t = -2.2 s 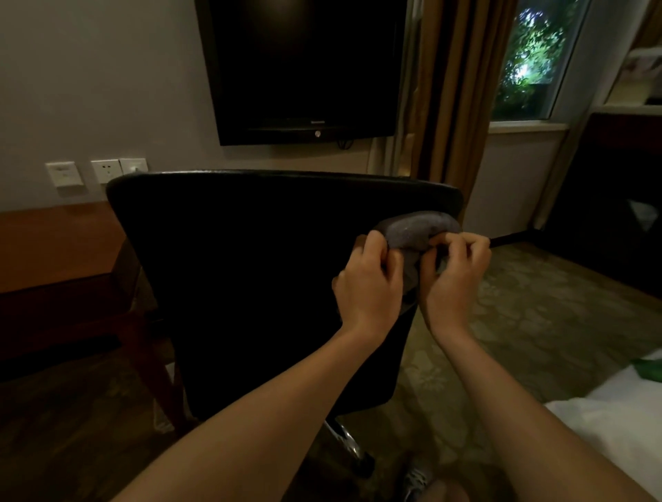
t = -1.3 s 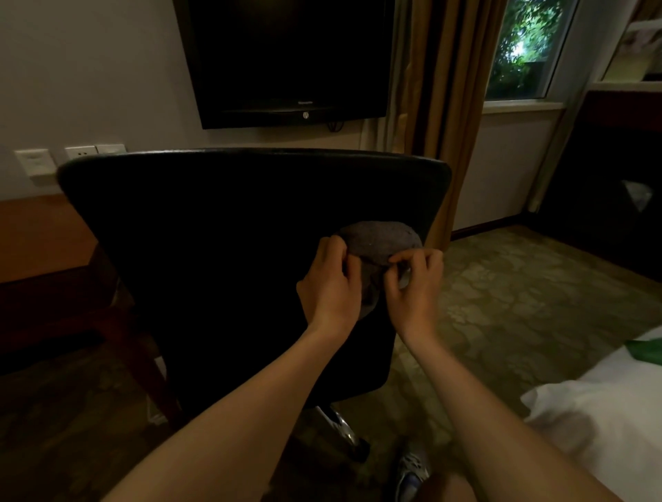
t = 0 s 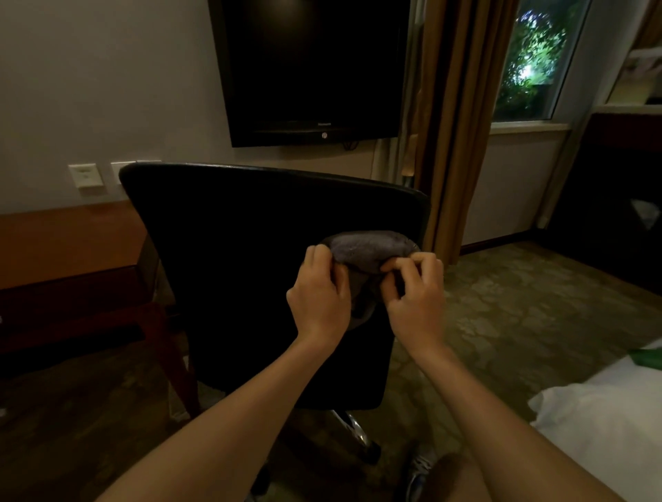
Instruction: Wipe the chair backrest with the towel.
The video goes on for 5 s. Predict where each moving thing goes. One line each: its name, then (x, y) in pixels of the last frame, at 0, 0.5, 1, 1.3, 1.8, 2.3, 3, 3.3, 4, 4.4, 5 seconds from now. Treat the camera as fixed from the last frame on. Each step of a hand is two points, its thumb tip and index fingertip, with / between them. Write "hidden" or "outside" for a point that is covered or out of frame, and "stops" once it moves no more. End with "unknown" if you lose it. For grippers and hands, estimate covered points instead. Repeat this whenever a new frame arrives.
gray towel: (368, 263) (371, 256) (357, 298) (341, 326) (326, 357) (318, 381) (374, 362) (408, 310) (403, 307) (392, 344) (368, 370)
left hand: (333, 263)/(330, 269) (338, 260)/(334, 256) (331, 301)/(329, 309) (317, 331)/(313, 338) (302, 367)/(299, 369) (298, 389)/(296, 384) (363, 372)/(361, 382) (393, 319)/(390, 329) (388, 314)/(387, 321) (378, 353)/(378, 360) (354, 382)/(354, 388)
right hand: (389, 275)/(390, 269) (393, 273)/(393, 264) (380, 315)/(375, 307) (361, 339)/(356, 332) (343, 365)/(339, 363) (337, 392)/(331, 391) (384, 379)/(384, 373) (418, 321)/(420, 317) (415, 319)/(417, 314) (401, 354)/(401, 352) (376, 383)/(375, 378)

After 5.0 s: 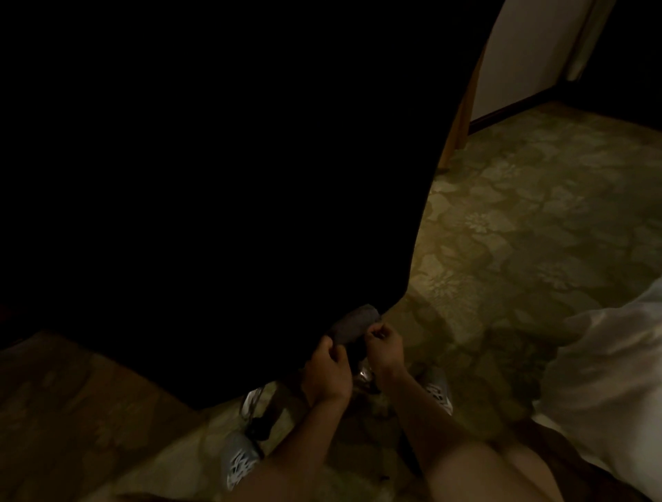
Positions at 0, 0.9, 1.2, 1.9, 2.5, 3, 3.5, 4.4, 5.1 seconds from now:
gray towel: (354, 327) (238, 384) (187, 397) (113, 362) (29, 278) outside outside (232, 379) (184, 409)
left hand: (336, 347)/(335, 358) (210, 402)/(215, 412) (158, 412)/(164, 421) (78, 377)/(80, 397) outside outside outside (187, 354)/(192, 371) (129, 374)/(139, 349)
right hand: (368, 339)/(364, 336) (248, 396)/(248, 394) (199, 409)/(210, 402) (138, 376)/(139, 369) (78, 296)/(70, 263) outside (1, 69)/outside (248, 385)/(259, 332) (179, 364)/(174, 355)

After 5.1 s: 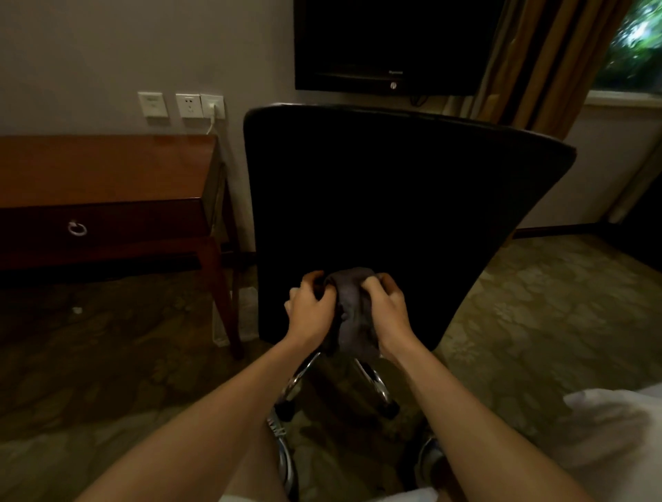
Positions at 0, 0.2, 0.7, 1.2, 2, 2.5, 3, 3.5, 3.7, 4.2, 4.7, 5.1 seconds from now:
gray towel: (351, 311) (326, 296) (274, 260) (283, 251) (324, 267) (373, 288) (370, 322) (360, 336) (359, 333) (338, 325) (285, 302) (273, 289)
black swivel office chair: (385, 240) (385, 240) (385, 240) (386, 238) (407, 245) (402, 255) (394, 262) (397, 276) stops
left hand: (331, 284)/(327, 278) (306, 268)/(312, 279) (249, 229)/(256, 229) (260, 220)/(270, 213) (307, 247)/(315, 233) (360, 269)/(367, 252) (353, 306)/(356, 296) (344, 326)/(346, 315) (343, 322)/(344, 313) (320, 317)/(326, 311) (269, 296)/(273, 291) (259, 283)/(263, 277)
right hand: (364, 285)/(360, 281) (336, 269)/(332, 267) (290, 231)/(297, 225) (297, 230)/(305, 228) (337, 264)/(339, 253) (384, 289)/(379, 281) (378, 322)/(374, 320) (371, 340)/(373, 337) (365, 340)/(380, 332) (333, 339)/(354, 323) (279, 323)/(300, 296) (274, 310)/(281, 281)

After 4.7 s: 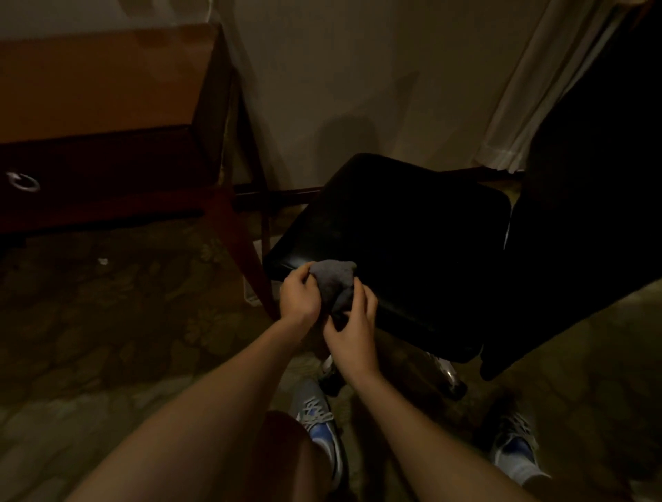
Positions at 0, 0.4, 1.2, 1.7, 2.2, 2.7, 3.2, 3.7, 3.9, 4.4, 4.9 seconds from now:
gray towel: (333, 284) (314, 262) (355, 300) (306, 305) (320, 316) (374, 314) (362, 209) outside outside hidden outside
black swivel office chair: (486, 238) (486, 238) (487, 227) (488, 214) stops
left hand: (310, 274)/(314, 264) (294, 254)/(299, 244) (336, 284)/(336, 275) (284, 284)/(290, 277) (294, 293)/(300, 289) (343, 284)/(344, 285) (339, 172)/(340, 165) outside outside unknown
right hand: (325, 316)/(355, 278) (317, 293)/(326, 252) (366, 331)/(374, 288) (313, 328)/(320, 285) (339, 331)/(342, 289) (397, 334)/(408, 275) (389, 186)/(386, 185) outside outside unknown

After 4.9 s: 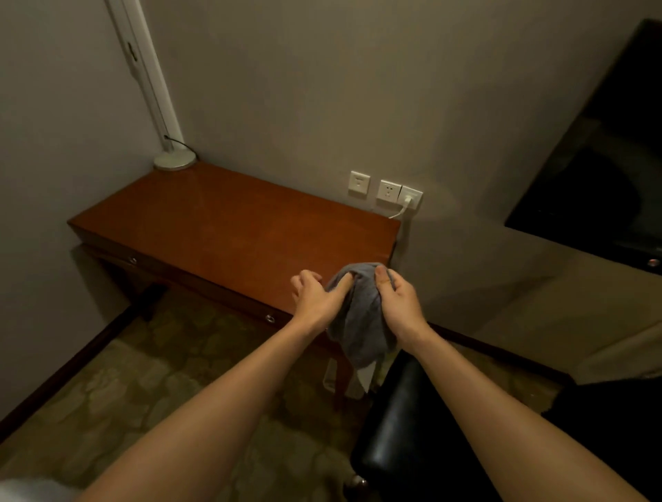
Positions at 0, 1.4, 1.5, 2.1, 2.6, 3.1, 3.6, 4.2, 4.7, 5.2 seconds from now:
gray towel: (361, 314) (348, 303) (350, 301) (367, 299) (360, 281) (357, 279) (360, 281) (344, 288) (334, 279) (333, 266)
left hand: (350, 273)/(326, 278) (336, 264)/(350, 262) (330, 263)/(346, 263) (332, 258)/(325, 254) (332, 274)/(350, 290) (327, 255)/(337, 260) (334, 260)/(342, 262) (324, 253)/(337, 265) (319, 247)/(333, 258) (320, 238)/(303, 243)
right hand: (379, 266)/(364, 271) (351, 281)/(355, 271) (348, 274)/(349, 269) (359, 246)/(359, 266) (379, 233)/(366, 242) (375, 241)/(365, 253) (379, 246)/(367, 253) (366, 249)/(348, 254) (353, 244)/(332, 249) (362, 248)/(358, 252)

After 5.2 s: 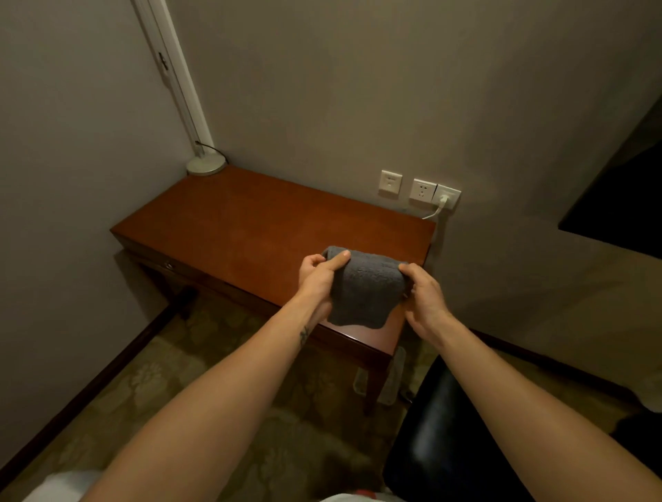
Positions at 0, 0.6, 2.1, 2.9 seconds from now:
gray towel: (365, 286) (357, 277) (377, 306) (377, 309)
left hand: (351, 256)/(333, 260) (340, 253)/(310, 253) (369, 289)/(369, 279) (357, 322)/(371, 294)
right hand: (398, 267)/(393, 271) (383, 265)/(394, 270) (405, 296)/(408, 288) (379, 327)/(390, 301)

